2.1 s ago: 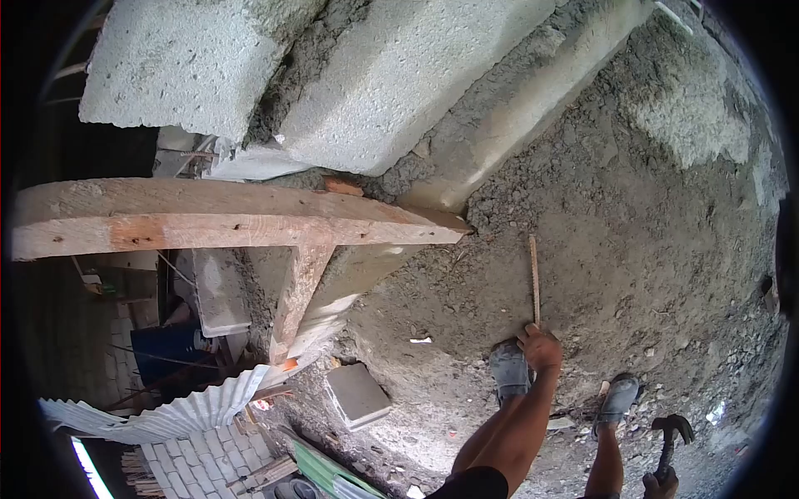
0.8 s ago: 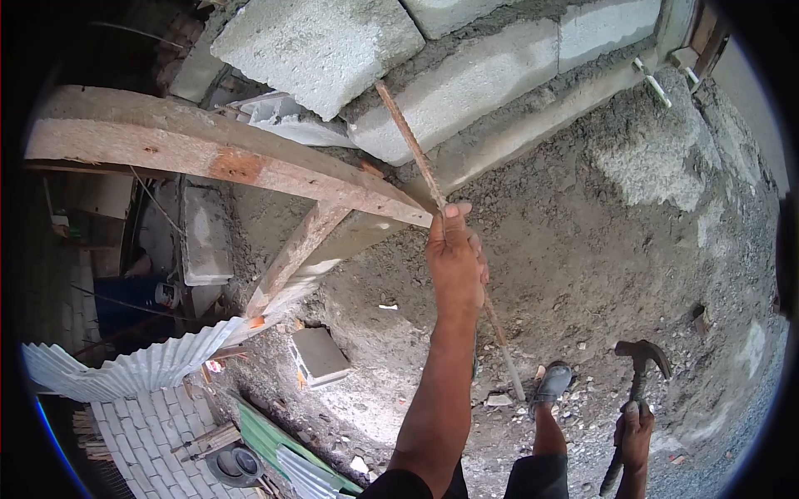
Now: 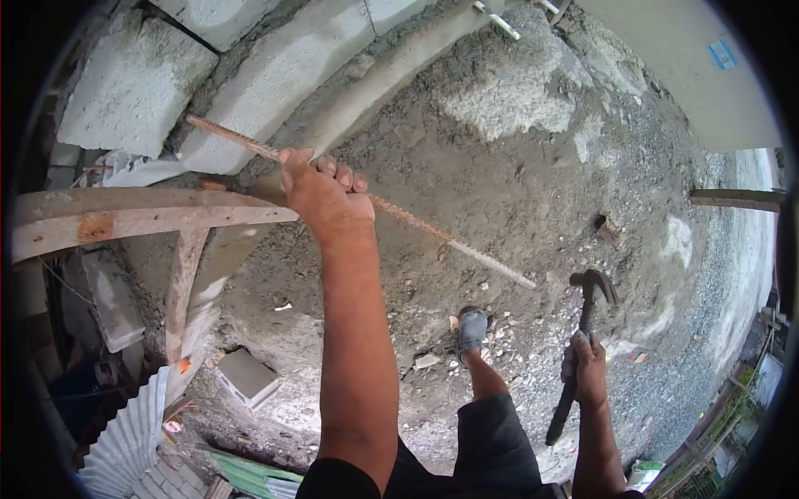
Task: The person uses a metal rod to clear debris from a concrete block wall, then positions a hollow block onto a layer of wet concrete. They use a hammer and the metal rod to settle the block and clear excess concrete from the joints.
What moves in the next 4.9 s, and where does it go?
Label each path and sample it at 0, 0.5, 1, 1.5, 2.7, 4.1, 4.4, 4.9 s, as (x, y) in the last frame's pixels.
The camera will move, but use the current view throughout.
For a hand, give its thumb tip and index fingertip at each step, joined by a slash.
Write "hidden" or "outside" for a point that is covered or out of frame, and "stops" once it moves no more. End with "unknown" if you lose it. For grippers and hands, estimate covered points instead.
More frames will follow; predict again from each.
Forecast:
rusty metal rod: (365, 197) (357, 215) (309, 225) (312, 222) (293, 258) (317, 196) (298, 197) (294, 206)
claw hammer: (581, 347) (547, 291) (504, 292) stops
left hand: (291, 154)/(305, 151) (286, 193)/(285, 185) (269, 199)/(289, 201) (249, 173)/(274, 176) (241, 213)/(269, 211) (248, 158)/(271, 155) (223, 154)/(247, 152) (245, 158)/(265, 163)
right hand: (578, 334)/(576, 347) (543, 285)/(555, 271) (446, 336)/(445, 332) (450, 346)/(455, 345) (415, 349)/(415, 360) (465, 269)/(476, 281) (440, 276)/(455, 286) (429, 295)/(435, 324)

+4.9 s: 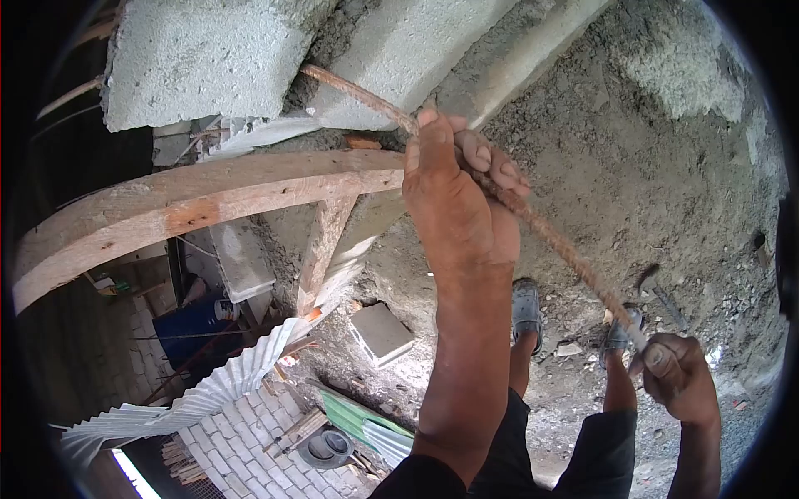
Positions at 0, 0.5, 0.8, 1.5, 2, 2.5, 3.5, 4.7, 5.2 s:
rusty metal rod: (509, 200) (468, 226) (516, 238) (498, 220) (490, 202) (481, 216) (546, 238) (580, 196) (561, 208)
left hand: (427, 116)/(460, 125) (423, 144)/(456, 159) (430, 158)/(461, 167) (425, 136)/(454, 144) (446, 127)/(473, 139) (414, 136)/(442, 142) (441, 126)/(481, 125) (442, 94)/(483, 101) (426, 108)/(448, 112)
right hand: (650, 349)/(636, 376) (591, 389)/(582, 403) (631, 354)/(633, 368) (623, 355)/(626, 370) (616, 361)/(607, 368) (611, 346)/(604, 362) (635, 375)/(620, 395) (684, 331)/(677, 324) (663, 318)/(663, 322)

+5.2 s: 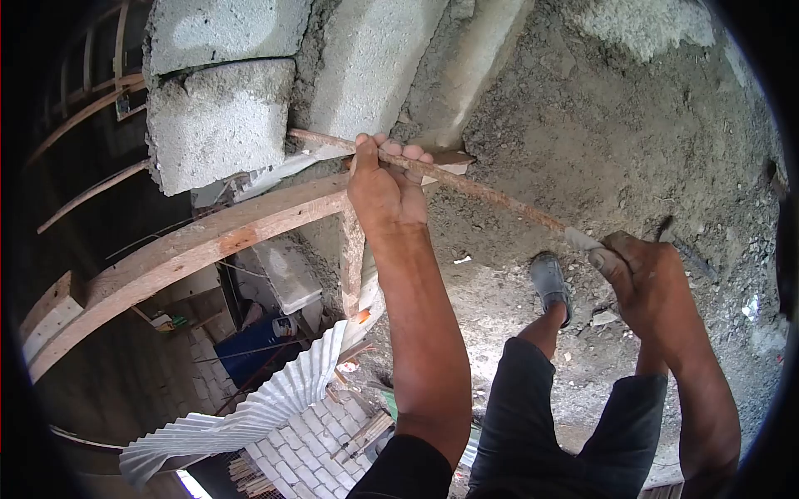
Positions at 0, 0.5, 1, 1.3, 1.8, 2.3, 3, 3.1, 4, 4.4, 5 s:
rusty metal rod: (462, 183) (447, 191) (434, 172) (418, 201) (420, 231) (526, 222) (570, 201) (553, 207) (407, 201) (394, 236) (443, 275)
left hand: (364, 140)/(379, 138) (381, 145)/(402, 148) (356, 144)/(382, 132) (360, 132)/(376, 134) (356, 149)/(364, 154) (351, 169)/(364, 165) (339, 122)/(300, 118) (357, 141)/(327, 134) (351, 149)/(366, 145) (332, 197)/(378, 181) (438, 274)/(476, 255)
right hand: (599, 258)/(610, 264) (592, 293)/(599, 308) (582, 249)/(594, 247) (567, 328)/(568, 356) (540, 334)/(537, 372) (615, 362)/(620, 376) (645, 340)/(647, 364) (640, 339)/(644, 360) (531, 315)/(537, 330) (508, 345)/(512, 374) (697, 280)/(682, 285)

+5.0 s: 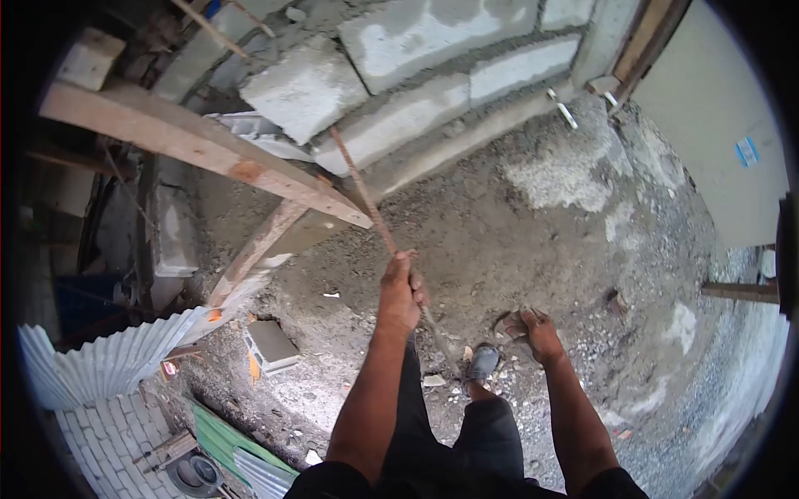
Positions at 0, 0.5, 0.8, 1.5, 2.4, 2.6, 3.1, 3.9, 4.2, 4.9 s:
rusty metal rod: (397, 259) (385, 226) (369, 210) (374, 215) (411, 230) (411, 230) (400, 237) stops
claw hammer: (514, 334) (514, 334) (514, 334) (509, 321) (574, 374) (575, 366) (571, 343) (565, 357) (568, 364) (571, 360)
left hand: (402, 255)/(415, 257) (408, 245)/(417, 248) (411, 244)/(419, 239) (414, 248)/(420, 242) (423, 236)/(435, 239) (425, 233)/(437, 236) (413, 242)/(424, 247) (406, 246)/(414, 246) (418, 248)/(420, 257) (419, 247)/(416, 261)
right hand: (525, 311)/(515, 316) (518, 340)/(520, 341) (503, 319)/(504, 321) (499, 312)/(505, 312) (535, 399)/(539, 384) (531, 390)/(536, 373) (523, 384)/(526, 367) (522, 389)/(524, 377) (523, 399)/(525, 383) (523, 388)/(527, 370)

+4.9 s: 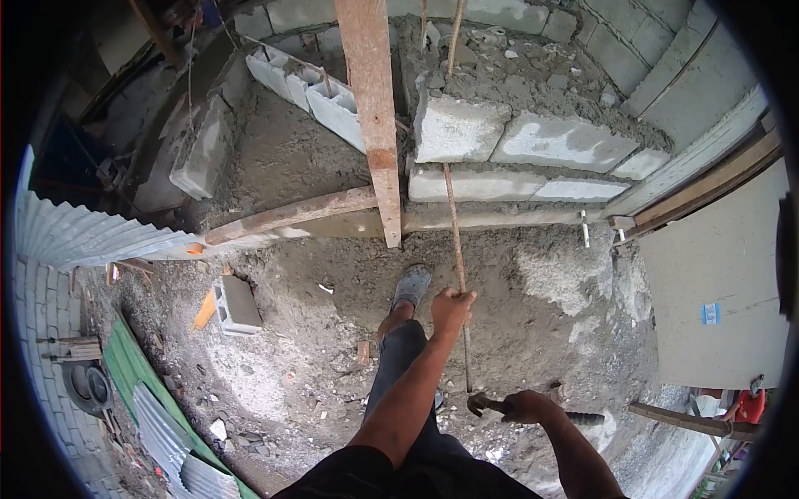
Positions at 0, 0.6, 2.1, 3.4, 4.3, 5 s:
claw hammer: (533, 413) (536, 421) (536, 399) (538, 419) (536, 431) (538, 425)
left hand: (474, 292)/(465, 301) (483, 291)/(470, 297) (483, 290)/(475, 296) (474, 288)/(478, 287) (479, 286)/(468, 290) (479, 285)/(470, 288)
right hand: (505, 420)/(508, 409) (503, 433)/(507, 423) (504, 406)/(511, 394) (508, 428)/(513, 416) (506, 439)/(512, 428) (509, 433)/(512, 424)

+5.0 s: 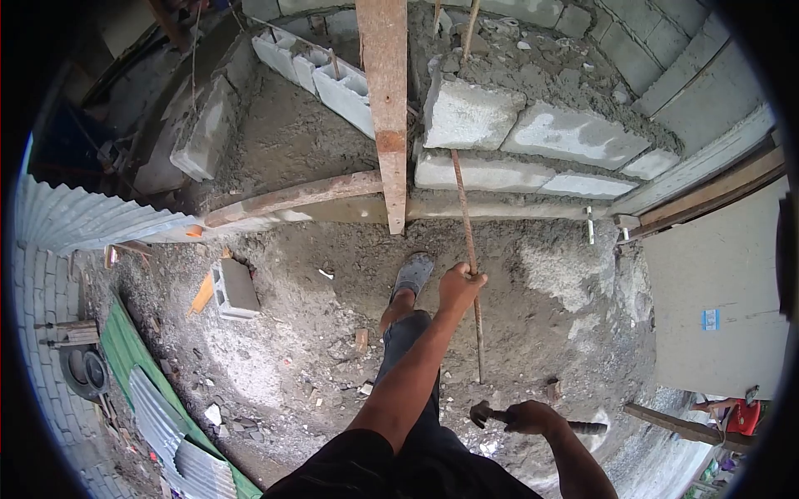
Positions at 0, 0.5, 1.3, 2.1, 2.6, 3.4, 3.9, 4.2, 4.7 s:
claw hammer: (537, 422) (541, 409) (541, 411) (533, 426) (541, 414) (550, 406) (552, 395) (553, 405) (560, 353)
left hand: (485, 276)/(475, 279) (483, 275)/(476, 278) (480, 283)/(476, 269) (482, 276)/(480, 270) (481, 275)/(478, 265) (488, 274)/(485, 264) (493, 271)/(488, 263) stops
right hand: (508, 429)/(511, 420) (509, 418)/(514, 406) (509, 419)/(515, 409) (503, 431)/(510, 421) (511, 427)/(516, 415) (523, 412)/(526, 403) (519, 423)/(523, 411) (528, 421)/(529, 410) (541, 347)/(547, 331)

